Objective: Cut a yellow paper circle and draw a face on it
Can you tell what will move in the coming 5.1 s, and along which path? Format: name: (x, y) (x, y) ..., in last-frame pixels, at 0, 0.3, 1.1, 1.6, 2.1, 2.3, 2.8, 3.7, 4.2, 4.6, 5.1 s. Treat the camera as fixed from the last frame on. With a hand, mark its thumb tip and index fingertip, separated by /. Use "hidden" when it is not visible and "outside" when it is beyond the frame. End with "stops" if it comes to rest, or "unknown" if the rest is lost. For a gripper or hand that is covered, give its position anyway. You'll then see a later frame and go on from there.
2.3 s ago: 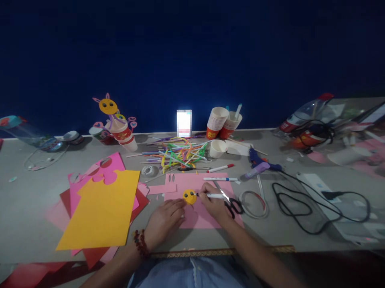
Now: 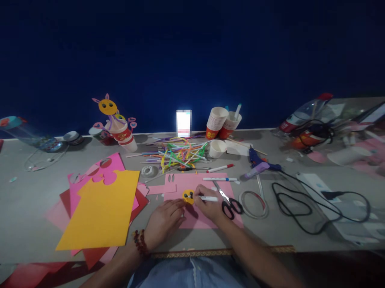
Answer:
white marker with black tip: (205, 198) (211, 193) (215, 216) (211, 229) (199, 238) (197, 235) (225, 170) (219, 159) stops
yellow paper circle with face: (188, 197) (188, 197) (188, 197) (188, 197) (188, 197) (188, 197) (188, 197) (188, 196) (183, 203) (174, 202) (169, 203)
left hand: (185, 215)/(185, 215) (184, 214)/(186, 214) (191, 221)/(194, 214) (193, 239)/(190, 234) (174, 222)/(173, 239) (177, 217)/(173, 234) (189, 204)/(187, 187) (187, 201)/(193, 186) (179, 209)/(190, 191) (170, 208)/(181, 189) (166, 210)/(177, 191)
right hand: (196, 194)/(197, 199) (203, 187)/(203, 191) (202, 212)/(206, 220) (208, 220)/(207, 228) (198, 229)/(199, 250) (197, 225)/(199, 247) (232, 174)/(229, 177) (203, 193)/(197, 189) (200, 204)/(192, 192) (196, 203)/(192, 192) (197, 202)/(193, 193)

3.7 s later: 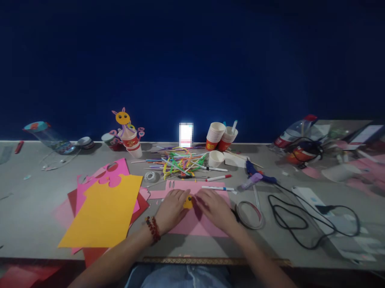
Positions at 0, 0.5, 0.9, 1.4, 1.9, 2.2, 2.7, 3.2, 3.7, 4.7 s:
yellow paper circle with face: (186, 202) (181, 209) (173, 207) (168, 207) (157, 204) (156, 204) stops
light pink paper sheet: (199, 207) (199, 207) (199, 207) (199, 207) (199, 207) (199, 207) (199, 207) (198, 208) (186, 178) (201, 217)
black-handled scissors: (223, 205) (223, 205) (223, 205) (223, 205) (223, 205) (223, 205) (223, 205) (223, 205) (223, 205) (231, 201)
small pink paper strip: (159, 194) (159, 194) (159, 194) (159, 194) (159, 194) (159, 194) (158, 189) (153, 183) stops
left hand: (186, 207)/(192, 192) (177, 215)/(189, 197) (169, 213)/(180, 195) (165, 214)/(176, 196) (150, 210)/(165, 194) (161, 210)/(169, 194) (167, 214)/(173, 194) (164, 198)/(164, 185) (171, 193)/(172, 185) (188, 190)/(192, 191)
right hand: (201, 200)/(196, 196) (198, 211)/(191, 199) (195, 210)/(191, 199) (195, 209)/(191, 199) (196, 209)/(192, 200) (195, 207)/(191, 198) (190, 189)/(186, 184) (191, 183)/(186, 184) (206, 162)/(203, 161) (232, 208)/(226, 200)

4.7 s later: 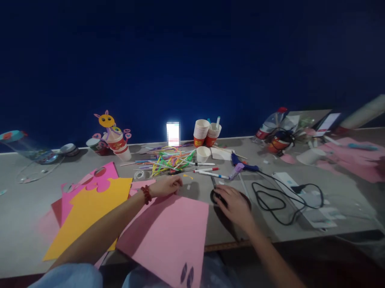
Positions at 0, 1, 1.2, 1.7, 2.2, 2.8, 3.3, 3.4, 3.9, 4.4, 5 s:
black ballpoint pen: hidden (181, 171) (182, 171) (182, 171) (188, 178) (198, 188) (216, 209) (218, 218) (222, 219) (225, 220) (223, 214)
left hand: (178, 186)/(182, 186) (188, 176)/(190, 174) (200, 208)/(200, 195) (201, 226)/(200, 198) (197, 222)/(196, 195) (185, 196)/(185, 190) (199, 220)/(190, 219) (200, 228)/(192, 231) (175, 222)/(169, 245) (198, 238)/(203, 221) (199, 239)/(204, 220)
right hand: (219, 197)/(214, 192) (216, 214)/(210, 205) (218, 213)/(211, 205) (214, 205)/(207, 201) (188, 168)/(186, 171) (199, 186)/(199, 188) (205, 199)/(209, 213) (208, 207)/(212, 222) unknown

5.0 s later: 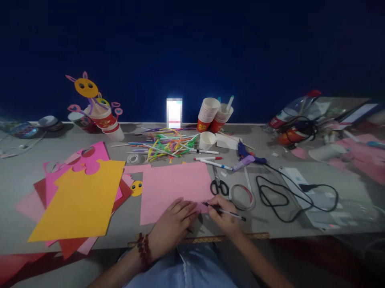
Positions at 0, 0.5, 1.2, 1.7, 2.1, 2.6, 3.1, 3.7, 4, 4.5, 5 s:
black ballpoint pen: (224, 211) (232, 210) (222, 212) (222, 211) (221, 211) (221, 212) (221, 212) (222, 215) (223, 215) (224, 216) (223, 211)
right hand: (210, 207)/(210, 210) (217, 203)/(217, 211) (209, 205)/(208, 211) (209, 204)/(208, 210) (209, 204)/(208, 210) (209, 204)/(208, 211) (209, 206)/(209, 212) (210, 209)/(211, 216) (211, 210)/(214, 219) (212, 210)/(216, 220) (211, 204)/(210, 210)

